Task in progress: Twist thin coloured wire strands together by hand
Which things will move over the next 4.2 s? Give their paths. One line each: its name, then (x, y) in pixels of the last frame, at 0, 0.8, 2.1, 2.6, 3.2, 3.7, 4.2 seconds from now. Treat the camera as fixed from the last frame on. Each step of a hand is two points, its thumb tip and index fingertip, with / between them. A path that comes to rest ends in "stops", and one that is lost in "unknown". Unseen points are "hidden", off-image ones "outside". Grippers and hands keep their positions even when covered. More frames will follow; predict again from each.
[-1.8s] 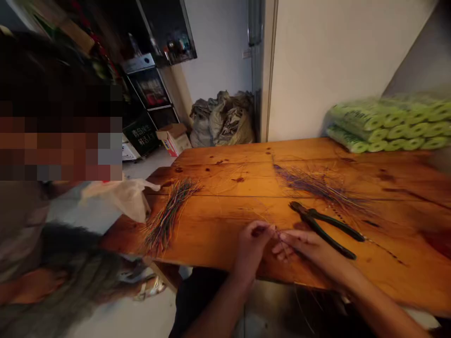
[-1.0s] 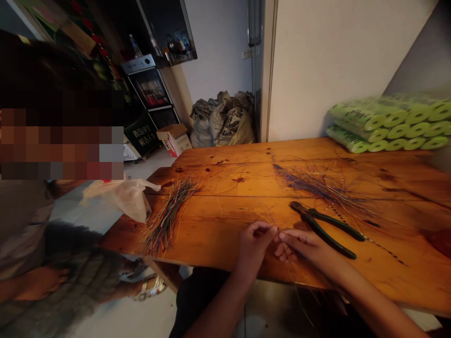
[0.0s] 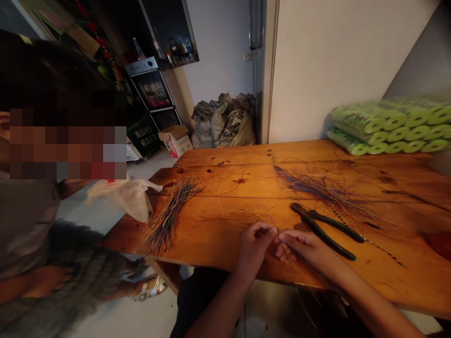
left hand: (276, 229)/(277, 235) (277, 229)/(277, 236) (279, 223)/(285, 227) stops

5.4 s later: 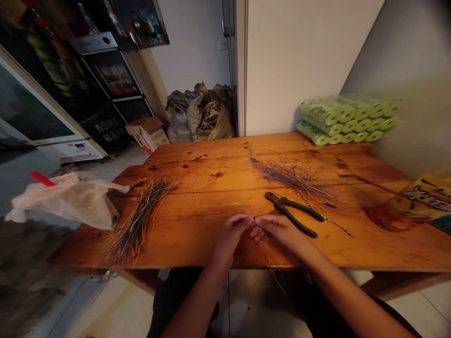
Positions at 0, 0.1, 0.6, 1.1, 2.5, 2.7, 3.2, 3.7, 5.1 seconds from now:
thin wire strands: (255, 221) (256, 221) (253, 223) (277, 205) (249, 217) (263, 209) (276, 205) (246, 234) (255, 223)
yellow wire strand: (197, 202) (197, 202) (197, 202) (197, 202) (197, 202) (196, 202) (196, 203) (236, 250) (238, 208)
left hand: (253, 217)/(256, 219) (255, 219)/(257, 219) (247, 211)/(246, 213) (233, 219)/(226, 217) (252, 226)/(253, 235) (218, 209)/(217, 211) (196, 210)/(194, 211) (232, 254)/(231, 261) (244, 211)/(250, 215)
right hand: (255, 218)/(254, 232) (255, 220)/(258, 235) (254, 223)/(252, 234) (278, 205)/(274, 208) (253, 214)/(249, 216) (264, 206)/(262, 208) (276, 207)/(274, 208) (249, 230)/(246, 232) (258, 221)/(252, 227)

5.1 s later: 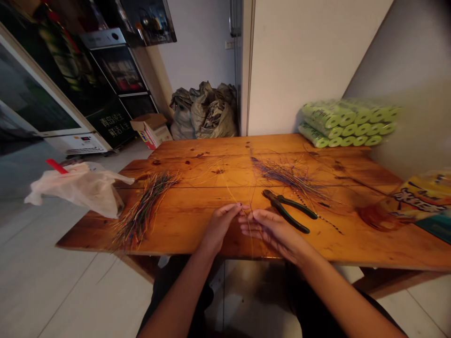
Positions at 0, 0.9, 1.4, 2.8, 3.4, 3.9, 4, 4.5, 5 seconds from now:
thin wire strands: (251, 215) (256, 211) (251, 219) (225, 199) (211, 202) (213, 199) (214, 199) (244, 211) (252, 214)
yellow wire strand: (236, 202) (236, 205) (243, 213) (220, 195) (206, 193) (206, 190) (209, 192) (239, 207) (247, 211)
left hand: (241, 205)/(247, 209) (246, 209)/(244, 206) (253, 217)/(242, 210) (223, 197)/(222, 198) (204, 188)/(204, 189) (206, 189)/(204, 189) (212, 191)/(210, 190) (245, 215)/(246, 216) (251, 216)/(252, 216)
right hand: (254, 214)/(248, 219) (259, 210)/(254, 211) (252, 219)/(256, 231) (259, 207)/(252, 206) (243, 253)/(240, 236) (250, 257)/(239, 256) (257, 243)/(247, 236) (265, 217)/(259, 209) (256, 217)/(255, 212)

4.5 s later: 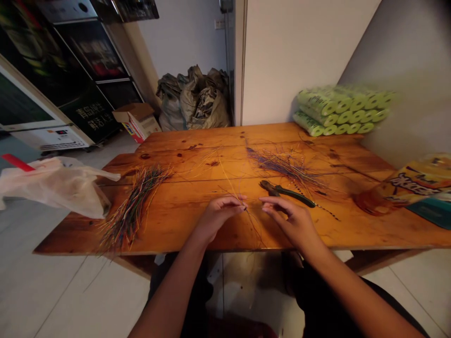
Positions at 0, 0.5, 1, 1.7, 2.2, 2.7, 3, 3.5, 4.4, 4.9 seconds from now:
thin wire strands: (243, 204) (252, 206) (249, 206) (251, 208) (254, 214) (255, 216) (254, 211) (251, 205) (253, 205) (252, 214)
yellow wire strand: (239, 199) (247, 203) (243, 202) (246, 204) (249, 210) (250, 212) (249, 208) (245, 204) (247, 203) (247, 212)
left hand: (245, 208)/(246, 209) (251, 208)/(252, 208) (250, 205)/(247, 205) (249, 205)/(248, 205) (255, 216)/(255, 213) (257, 220)/(255, 215) (254, 210)/(250, 212) (247, 205)/(248, 205) (245, 205)/(250, 204) (252, 218)/(251, 214)
right hand: (265, 208)/(259, 200) (256, 208)/(254, 204) (252, 208)/(252, 206) (254, 209)/(252, 214) (256, 215)/(255, 220) (256, 216)/(257, 222) (256, 213)/(255, 219) (254, 209)/(250, 213) (260, 207)/(257, 211) (257, 213)/(253, 219)

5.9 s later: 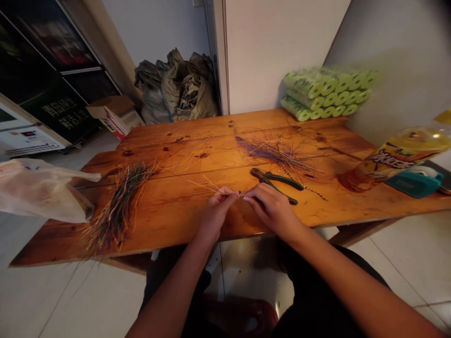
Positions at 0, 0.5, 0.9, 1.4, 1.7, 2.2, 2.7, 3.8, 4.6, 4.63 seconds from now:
left hand: (239, 193)/(237, 201) (241, 195)/(244, 192) (239, 195)/(241, 195) (239, 193)/(240, 194) (241, 195)/(241, 196) (244, 197)/(243, 199) (239, 192)/(238, 196) (243, 195)/(243, 200) (238, 192)/(237, 197) (238, 192)/(237, 197)
right hand: (249, 198)/(245, 202) (253, 195)/(249, 200) (251, 197)/(247, 201) (249, 194)/(244, 198) (250, 190)/(250, 205) (245, 200)/(251, 203) (247, 194)/(249, 184) (249, 198)/(250, 199) (250, 191)/(247, 177) (250, 191)/(248, 177)

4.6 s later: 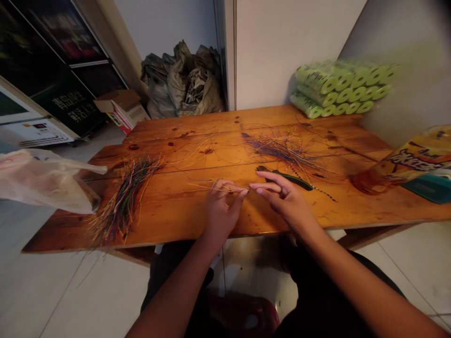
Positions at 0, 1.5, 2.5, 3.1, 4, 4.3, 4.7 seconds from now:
thin wire strands: (249, 189) (248, 185) (213, 258) (212, 259) (221, 244) (222, 245) (234, 228)
yellow wire strand: (240, 190) (230, 170) hidden hidden hidden hidden hidden
left hand: (244, 190)/(243, 195) (231, 179)/(240, 176) (119, 178)/(116, 172) (193, 164)/(185, 156) (219, 146)/(214, 143) (217, 160)/(216, 157) unknown
right hand: (257, 189)/(255, 175) (259, 183)/(253, 197) (210, 255)/(229, 275) (210, 257)/(224, 274) (219, 244)/(230, 259) (221, 242)/(231, 258) (232, 224)/(239, 240)

